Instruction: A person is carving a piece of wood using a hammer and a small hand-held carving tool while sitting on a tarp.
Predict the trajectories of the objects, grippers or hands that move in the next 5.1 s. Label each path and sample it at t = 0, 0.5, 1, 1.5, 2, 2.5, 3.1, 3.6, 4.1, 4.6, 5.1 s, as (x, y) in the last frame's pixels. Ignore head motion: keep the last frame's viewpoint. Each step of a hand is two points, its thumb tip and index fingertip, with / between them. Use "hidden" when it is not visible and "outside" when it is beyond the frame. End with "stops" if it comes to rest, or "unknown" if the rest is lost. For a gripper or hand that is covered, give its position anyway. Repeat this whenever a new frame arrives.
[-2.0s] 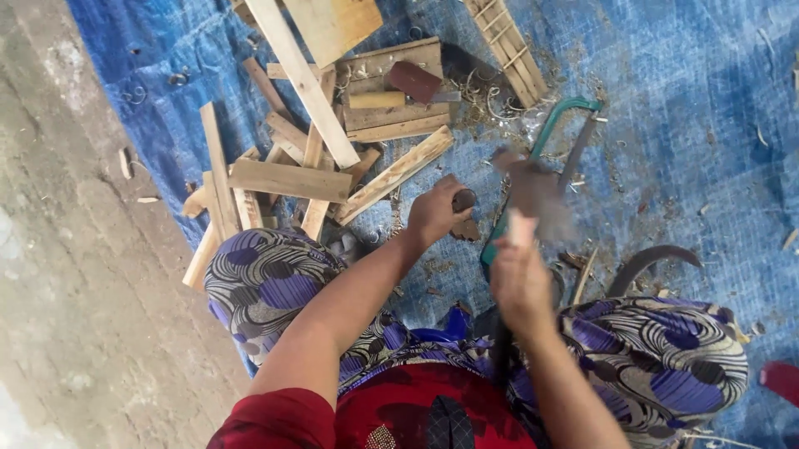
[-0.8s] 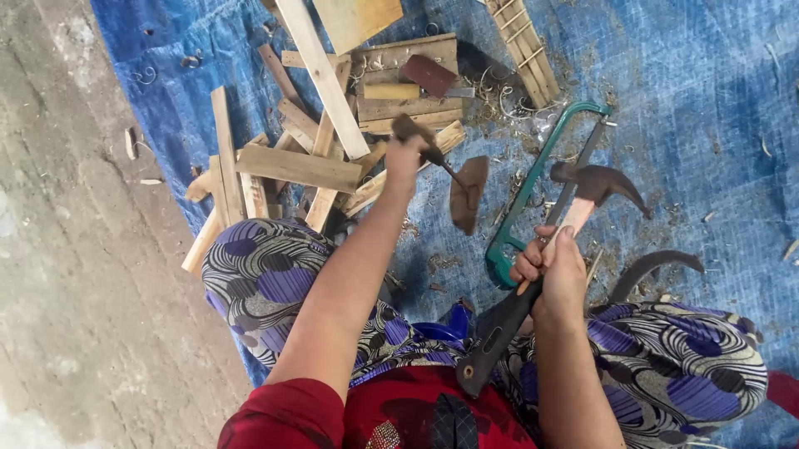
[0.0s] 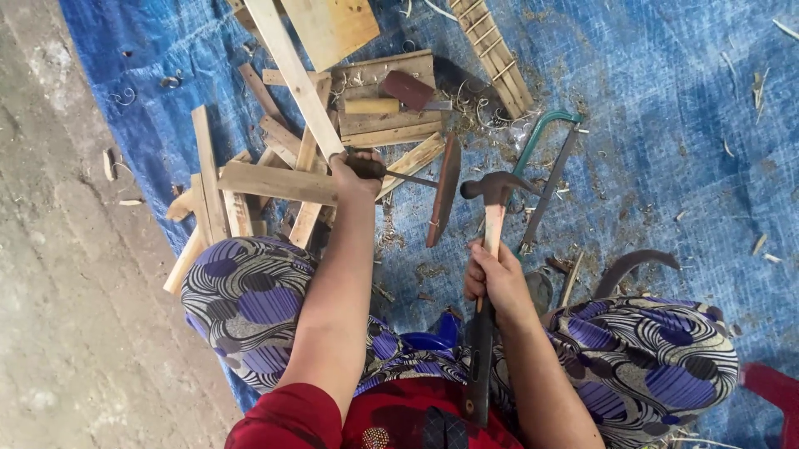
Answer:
claw hammer: (491, 249) (521, 244) (519, 247) (518, 245) (519, 246) (517, 246) (511, 234) (489, 220) (489, 226) (500, 230) (530, 250)
dark-handled carving chisel: (381, 171) (431, 165) (420, 166) (426, 171) (431, 172) (434, 171) (445, 181) (452, 181) (456, 177) (455, 181) (444, 174)
left hand: (341, 152)/(351, 154) (444, 177)/(449, 160) (442, 168)/(435, 159) (436, 182)/(428, 159) (442, 182)/(433, 161) (445, 182)/(434, 161) (453, 189)/(450, 169) (463, 189)/(458, 165) (463, 188)/(457, 170) (461, 189)/(454, 173) (457, 180)/(446, 161)
right hand: (479, 245)/(474, 247) (506, 237)/(503, 237) (504, 241)/(499, 239) (502, 242)/(498, 236) (502, 243)/(500, 237) (500, 242)/(497, 236) (507, 232)/(488, 234) (487, 226)/(469, 234) (485, 236)/(469, 241) (493, 237)/(477, 240) (531, 256)/(502, 241)

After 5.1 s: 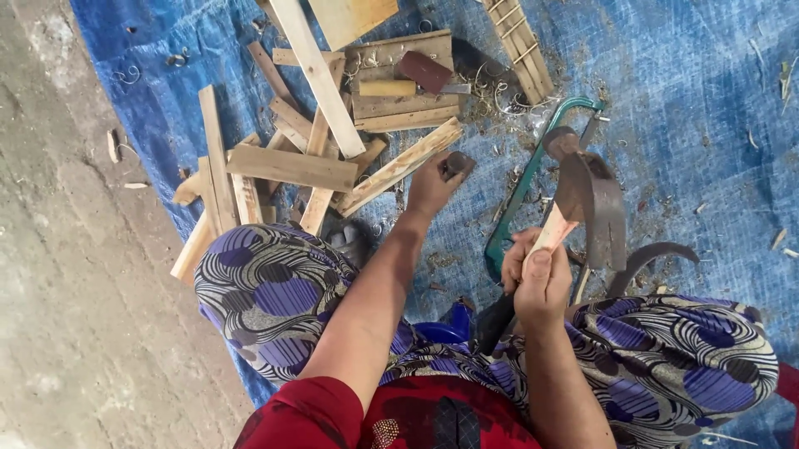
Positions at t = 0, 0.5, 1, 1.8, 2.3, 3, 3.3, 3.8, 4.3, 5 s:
claw hammer: (544, 246) (540, 246) (541, 242) (535, 242) (536, 241) (515, 247) (480, 227) (557, 252) (546, 252) (544, 247)
dark-handled carving chisel: (451, 167) (409, 162) (435, 158) (454, 165) (458, 164) (464, 169) (459, 176) (463, 162) (461, 166) (466, 174)
left hand: (464, 173)/(453, 154) (417, 159)/(400, 153) (446, 169)/(435, 155) (466, 168)/(460, 154) (467, 172)/(460, 153) (474, 177)/(464, 160) (474, 179)/(466, 160) (471, 169)/(461, 154) (472, 172)/(461, 158) (475, 178)/(468, 161)
right hand: (546, 252)/(515, 236) (539, 251)/(510, 239) (539, 247)/(510, 236) (534, 247)/(507, 237) (538, 251)/(507, 240) (506, 255)/(485, 245) (483, 231)/(464, 237) (567, 257)/(527, 240) (553, 258)/(517, 240) (548, 255)/(513, 235)

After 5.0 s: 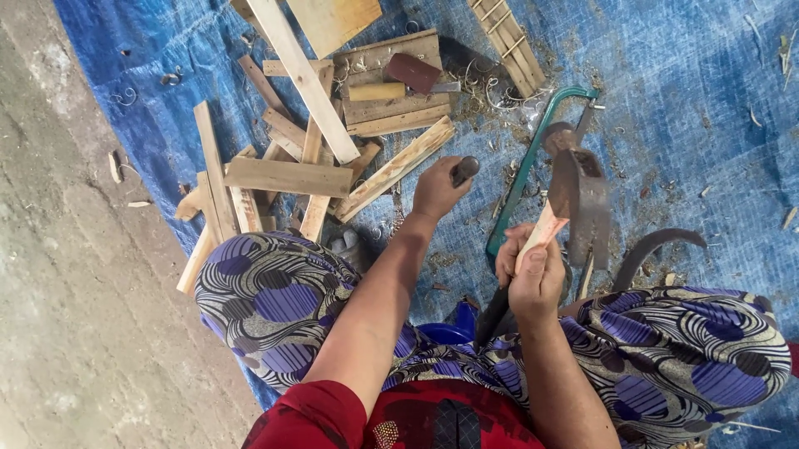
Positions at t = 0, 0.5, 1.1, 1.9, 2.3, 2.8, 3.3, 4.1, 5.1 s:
claw hammer: (539, 242) (522, 240) (492, 217) (536, 221) (535, 221) (540, 241) (514, 235) (512, 223) (498, 217)
right hand: (544, 249)/(508, 231) (524, 248)/(489, 246) (491, 223)/(475, 235) (541, 229)/(505, 225) (537, 229)/(503, 225) (543, 246)/(503, 235) (497, 239)/(478, 237) (496, 229)/(483, 233) (492, 237)/(488, 229)

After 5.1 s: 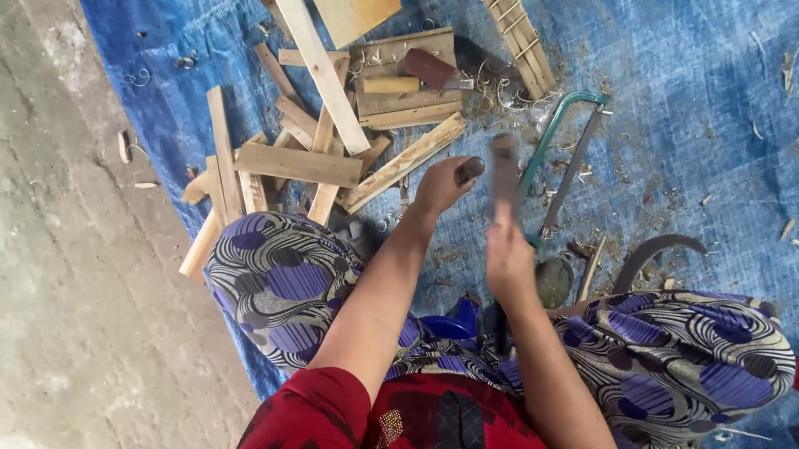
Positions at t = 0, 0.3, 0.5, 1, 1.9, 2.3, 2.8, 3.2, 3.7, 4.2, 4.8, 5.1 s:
claw hammer: (503, 220) (524, 232) (491, 216) (496, 216) (531, 217) (529, 220) (523, 219) (481, 218) (480, 219) (494, 219) (512, 232) (500, 215)
dark-handled carving chisel: (467, 171) (469, 172) (467, 171) (463, 169) (446, 160) (455, 165) (456, 169) (454, 174) (455, 177) (457, 180) (464, 172) (456, 167)
left hand: (473, 178)/(473, 161) (470, 183)/(469, 161) (472, 183)/(473, 166) (466, 182)/(468, 163) (452, 173)/(450, 149) (457, 170)/(471, 162) (467, 168)/(472, 166) (478, 176)/(476, 174) (471, 173)/(474, 165) (464, 186)/(469, 170) (471, 178)/(471, 153) (475, 174)/(470, 153)
right hand: (497, 239)/(492, 232) (502, 236)/(498, 227) (486, 222)/(478, 238) (498, 224)/(478, 236) (534, 227)/(501, 230) (534, 227)/(502, 231) (527, 228)/(495, 232) (483, 220)/(468, 241) (480, 222)/(471, 237) (492, 225)/(476, 239) (497, 234)/(480, 251) (501, 222)/(480, 238)

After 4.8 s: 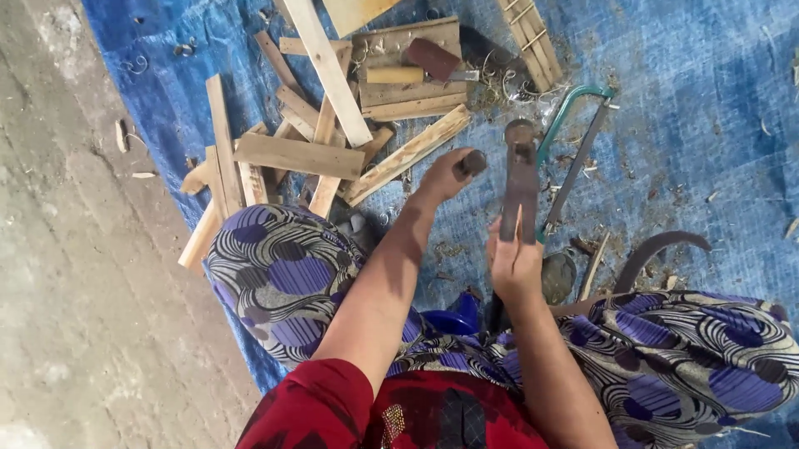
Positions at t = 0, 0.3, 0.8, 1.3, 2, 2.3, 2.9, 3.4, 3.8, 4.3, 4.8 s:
claw hammer: (516, 228) (504, 211) (523, 210) (527, 211) (523, 210) (520, 237) (508, 234) (710, 310) (652, 294) (649, 296) (645, 293)
dark-handled carving chisel: (468, 166) (460, 161) (406, 170) (438, 158) (444, 158) (457, 157) (448, 161) (458, 178) stops
small brown carved wood piece: hidden hidden (453, 176) (459, 171) (473, 172) stops
left hand: (475, 173)/(476, 147) (479, 168)/(475, 147) (415, 166)/(405, 156) (452, 166)/(446, 166) (454, 170)/(451, 168) (467, 162)/(463, 148) (462, 165)/(459, 168) (465, 186)/(473, 170) stops
right hand: (501, 231)/(483, 247) (505, 218)/(483, 234) (529, 216)/(497, 225) (532, 217)/(498, 225) (530, 219)/(496, 225) (529, 245)/(486, 238) (489, 239)/(478, 249) (668, 303)/(633, 301) (638, 283)/(615, 282) (631, 287)/(607, 284) (629, 283)/(605, 283)

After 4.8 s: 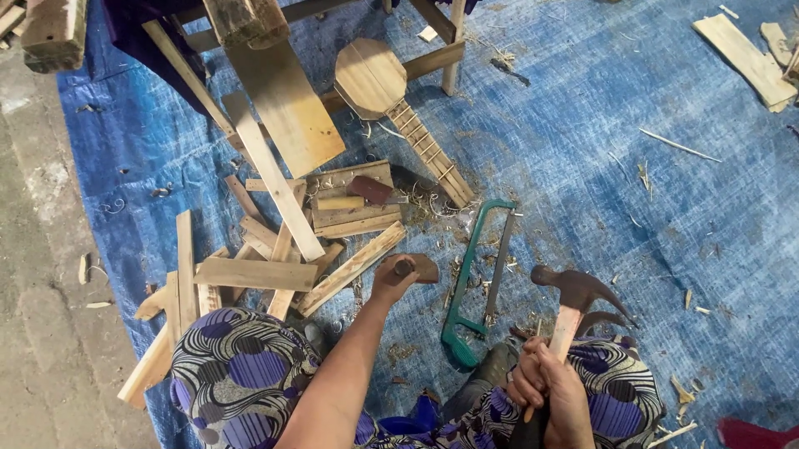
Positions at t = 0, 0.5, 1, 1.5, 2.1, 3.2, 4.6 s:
claw hammer: (558, 349) (558, 346) (555, 342) (567, 351) (569, 347) (449, 291) (452, 292)
dark-handled carving chisel: (402, 268) (397, 263) (372, 264) (379, 252) (393, 252) (413, 251) (377, 237)
left hand: (416, 277)/(413, 265) (411, 271)/(409, 261) (379, 261)/(378, 258) (393, 252)/(383, 251) (406, 257)/(402, 248) (420, 256)/(414, 248) (391, 239)/(377, 239)
right hand: (545, 343)/(527, 346) (544, 341)/(526, 343) (541, 338)/(524, 339) (553, 347)/(541, 344) (556, 344)/(540, 342) (436, 288)/(429, 300) (447, 286)/(430, 294)

